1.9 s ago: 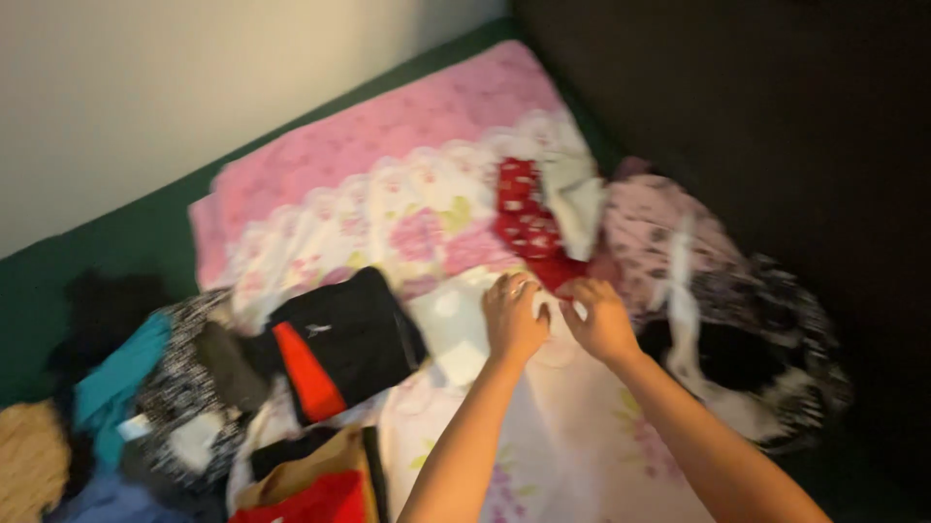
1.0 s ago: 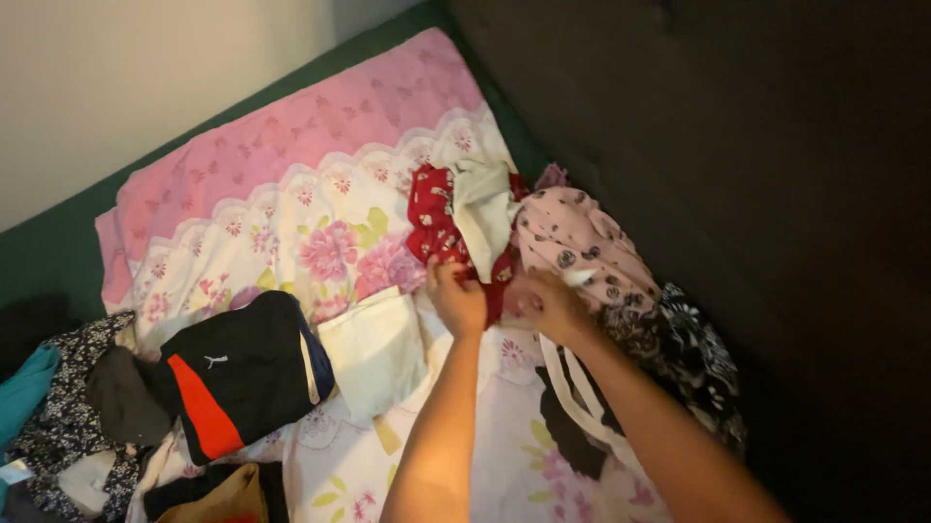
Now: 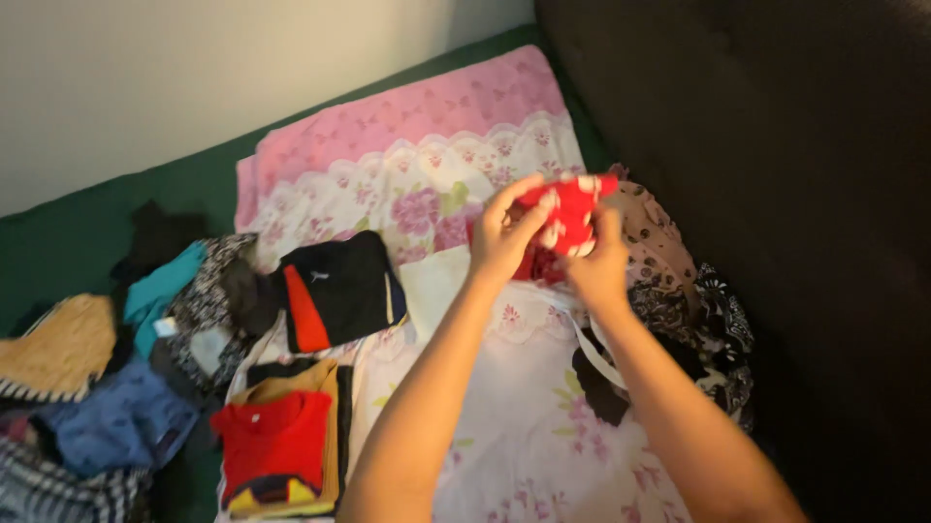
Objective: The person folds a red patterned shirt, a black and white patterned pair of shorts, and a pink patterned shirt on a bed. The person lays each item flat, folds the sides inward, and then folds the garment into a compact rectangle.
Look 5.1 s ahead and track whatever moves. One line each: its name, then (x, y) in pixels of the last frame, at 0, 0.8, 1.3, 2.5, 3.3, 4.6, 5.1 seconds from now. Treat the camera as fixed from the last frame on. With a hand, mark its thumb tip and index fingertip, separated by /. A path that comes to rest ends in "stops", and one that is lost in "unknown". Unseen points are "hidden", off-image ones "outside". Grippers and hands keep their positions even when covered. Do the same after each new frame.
red patterned long-sleeve shirt: (567, 218) (539, 422) (491, 464) (446, 391) (461, 440) (463, 451) (448, 471)
left hand: (559, 207)/(548, 184) (404, 448)/(411, 429) outside/(431, 517) (327, 424)/(318, 406) (404, 445)/(385, 426) (430, 462)/(432, 473) (359, 466)/(374, 449)
right hand: (548, 238)/(583, 208) (625, 483)/(613, 409) (607, 467)/(606, 445) (580, 377)/(578, 368) (551, 443)/(525, 415) (536, 410)/(534, 396) (553, 435)/(539, 409)

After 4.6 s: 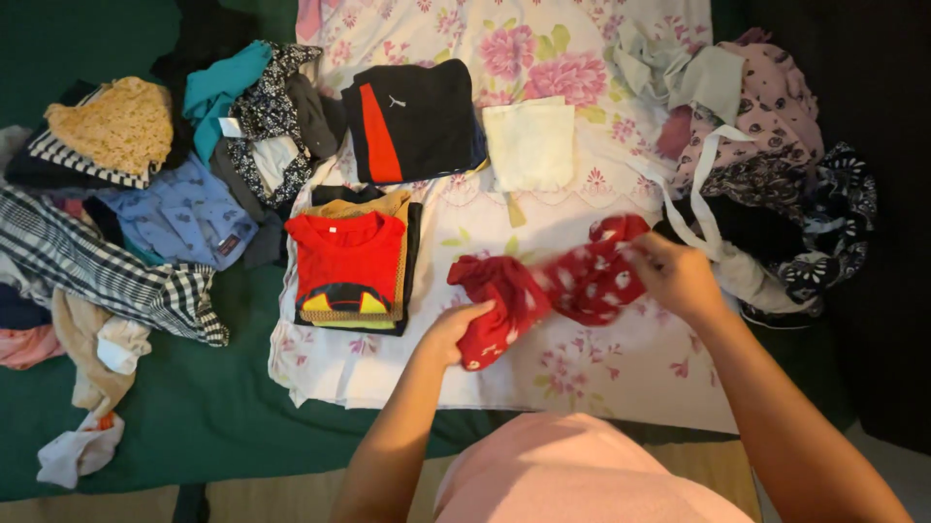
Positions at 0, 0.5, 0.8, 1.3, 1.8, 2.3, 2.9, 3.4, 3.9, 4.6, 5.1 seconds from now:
red patterned long-sleeve shirt: (550, 288) (542, 292) (549, 319) (551, 317) (536, 302) (543, 308) (550, 172) (544, 152) (552, 227) (554, 257) (563, 259)
left hand: (500, 300)/(498, 311) (442, 285)/(449, 277) (487, 346)/(471, 351) (509, 336)/(496, 331) (417, 256)/(399, 283) (502, 379)/(479, 355) (370, 103)/(400, 98) (414, 272)/(401, 258) (469, 343)/(457, 335) (472, 371)/(461, 360) (489, 359)/(479, 356)
right hand: (632, 261)/(632, 247) (659, 281)/(650, 254) (614, 371)/(621, 371) (617, 342)/(598, 325) (671, 311)/(664, 293) (633, 340)/(630, 325) (737, 134)/(731, 104) (701, 272)/(702, 263) (640, 352)/(635, 340) (651, 378)/(653, 366) (653, 358)/(654, 351)

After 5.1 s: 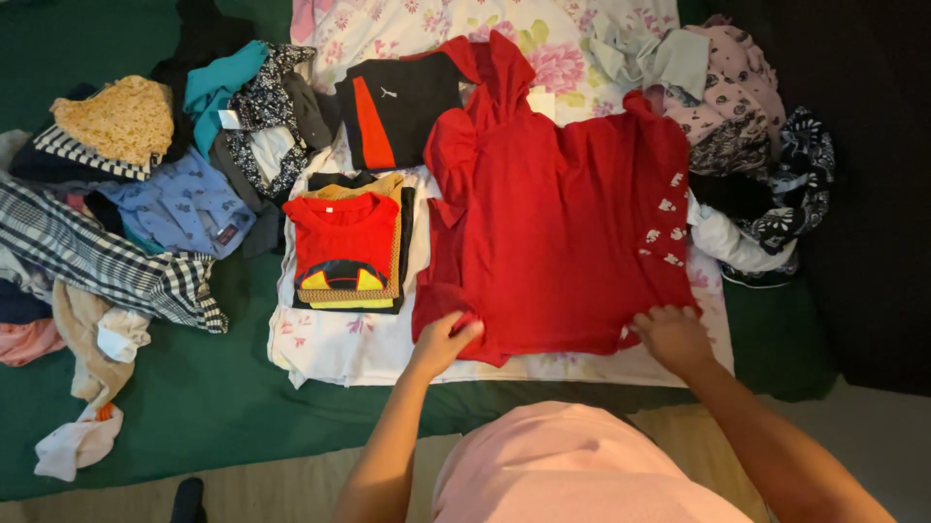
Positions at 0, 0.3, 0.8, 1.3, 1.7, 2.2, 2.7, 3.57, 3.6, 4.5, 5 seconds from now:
red patterned long-sleeve shirt: (553, 232) (560, 245) (539, 249) stops
stack of folded clothes topped by a red T-shirt: (348, 244) (348, 244) (348, 244) (348, 244) (324, 266) (337, 264) (330, 262) (348, 265) (345, 266) (261, 302) (235, 303)
left hand: (482, 327)/(472, 328) (473, 366)/(466, 355) (455, 357)/(454, 355) (297, 286)/(293, 288) (308, 265)/(308, 268) (319, 272)/(311, 291) (311, 265)/(322, 278) (317, 277)/(326, 281) (314, 279)/(320, 280) (249, 329)/(249, 331) (408, 326)/(396, 308)
right hand: (641, 329)/(642, 324) (682, 358)/(685, 362) (612, 344)/(620, 339) (411, 285)/(418, 276) (348, 252)/(400, 256) (365, 252)/(397, 258) (362, 246)/(396, 254) (388, 261)/(410, 262) (386, 262)/(409, 260) (309, 295)/(333, 284) (458, 329)/(467, 314)

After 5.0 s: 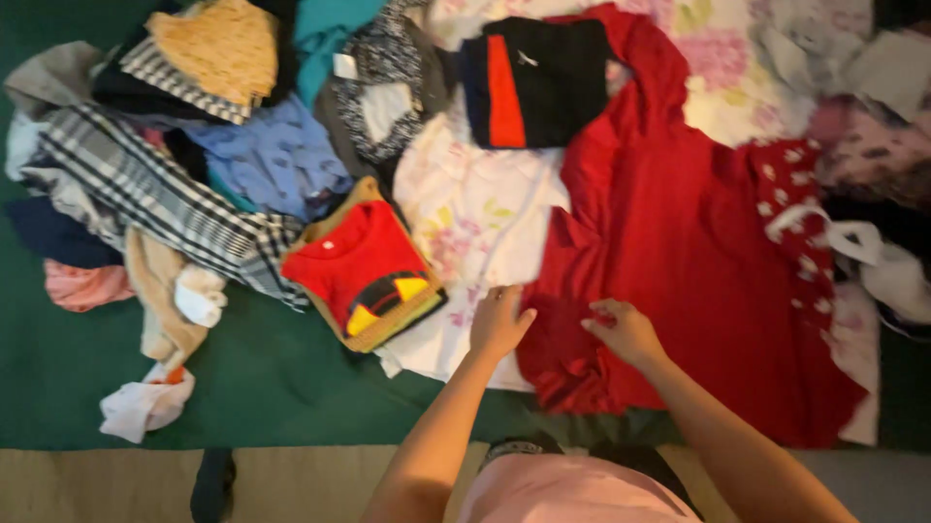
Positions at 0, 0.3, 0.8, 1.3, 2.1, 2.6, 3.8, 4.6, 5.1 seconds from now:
red patterned long-sleeve shirt: (684, 269) (670, 274) (688, 283) (688, 275) (634, 250) (616, 199) (605, 227) (637, 226) (628, 227)
left hand: (536, 314)/(520, 291) (527, 314)/(517, 313) (476, 325)/(464, 323) (471, 315)/(466, 315) (571, 188)/(560, 159) (493, 98)/(480, 96) (569, 331)/(567, 306) (656, 371)/(667, 366) (665, 276)/(667, 246)
right hand: (585, 325)/(593, 308) (558, 373)/(564, 355) (545, 392)/(544, 367) (587, 389)/(586, 361) (633, 153)/(641, 136) (627, 97)/(637, 41) (742, 348)/(763, 335) (746, 267)/(745, 247) (721, 183)/(717, 163)

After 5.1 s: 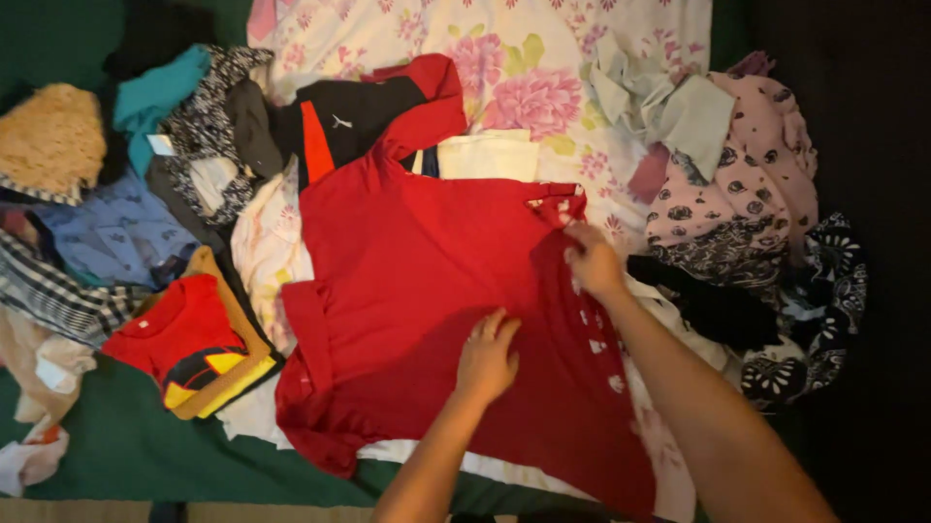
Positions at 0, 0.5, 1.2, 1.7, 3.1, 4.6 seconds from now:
red patterned long-sleeve shirt: (465, 312) (475, 308) (487, 291) (496, 293) (506, 303) (514, 289)
left hand: (514, 355)/(517, 323) (514, 410)/(520, 377) (340, 429)/(338, 416) (355, 475)/(353, 474) (350, 407)/(347, 411) (343, 470)/(340, 448)
right hand: (570, 252)/(567, 231) (599, 269)/(612, 230) (469, 434)/(465, 409) (413, 517)/(411, 483) (447, 477)/(449, 458) (719, 437)/(721, 433)

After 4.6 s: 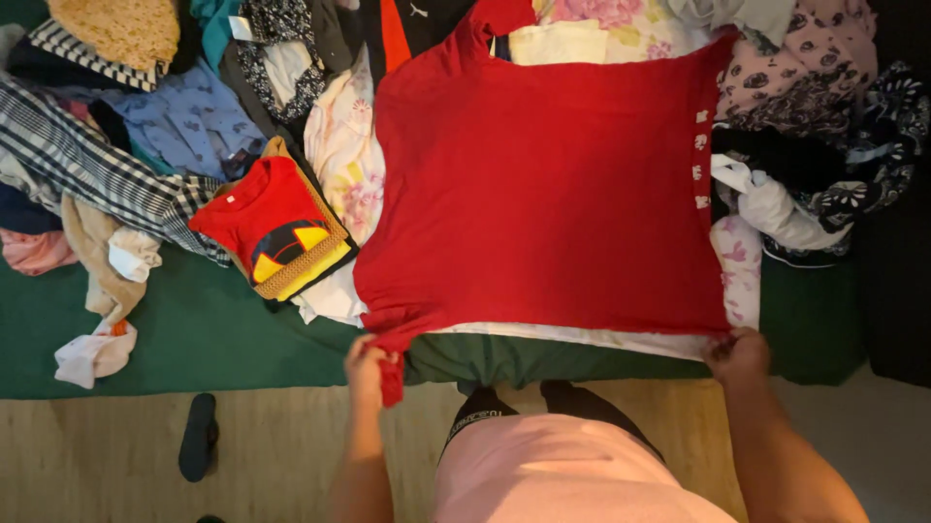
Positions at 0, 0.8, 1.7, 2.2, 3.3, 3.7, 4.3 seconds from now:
red patterned long-sleeve shirt: (545, 189) (552, 159) (539, 136) (546, 164) (540, 168) (535, 171) (546, 169)
left hand: (380, 355)/(376, 337) (402, 174)/(389, 157) (472, 222)/(467, 225) (440, 262)/(432, 260) (422, 225)/(432, 227) (415, 247)/(408, 260) (473, 193)/(466, 188)
right hand: (734, 333)/(735, 329) (717, 227)/(709, 218) (472, 268)/(473, 204) (664, 235)/(678, 239) (703, 250)/(714, 250) (709, 243)/(722, 235) (709, 239)/(715, 244)

